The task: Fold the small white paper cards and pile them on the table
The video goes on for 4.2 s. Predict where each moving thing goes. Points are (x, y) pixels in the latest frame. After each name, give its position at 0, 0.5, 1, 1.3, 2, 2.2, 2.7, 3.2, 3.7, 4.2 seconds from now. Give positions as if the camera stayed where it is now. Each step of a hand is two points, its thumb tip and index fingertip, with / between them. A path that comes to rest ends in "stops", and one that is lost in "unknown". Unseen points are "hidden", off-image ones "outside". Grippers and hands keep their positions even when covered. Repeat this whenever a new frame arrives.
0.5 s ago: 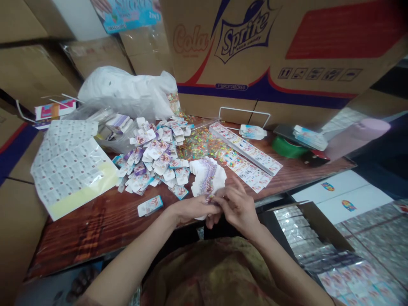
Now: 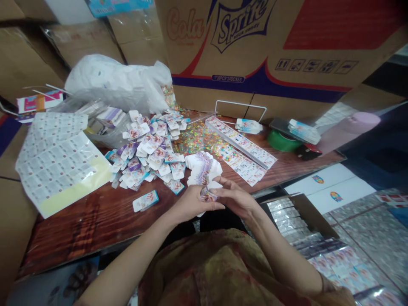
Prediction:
small white printed paper card: (207, 195) (206, 196) (207, 199) (210, 200) (140, 131) stops
small white printed paper card: hidden hidden hidden hidden (200, 186) (200, 186) (202, 184) (202, 184) (203, 185) (209, 188)
left hand: (224, 207)/(215, 193) (205, 182)/(209, 183) (204, 187)/(206, 187) (206, 189)/(207, 190) (160, 144)/(157, 134) (174, 160)/(173, 149) (200, 189)/(201, 181) (199, 188)/(201, 183) (209, 191)/(206, 186) (221, 205)/(216, 196)
right hand: (213, 192)/(213, 185) (215, 191)/(210, 186) (212, 193)/(211, 187) (215, 189)/(214, 187) (207, 183)/(213, 183) (204, 186)/(211, 184) (204, 184)/(208, 186) (204, 184)/(206, 187) (212, 184)/(209, 189) (216, 192)/(218, 188)

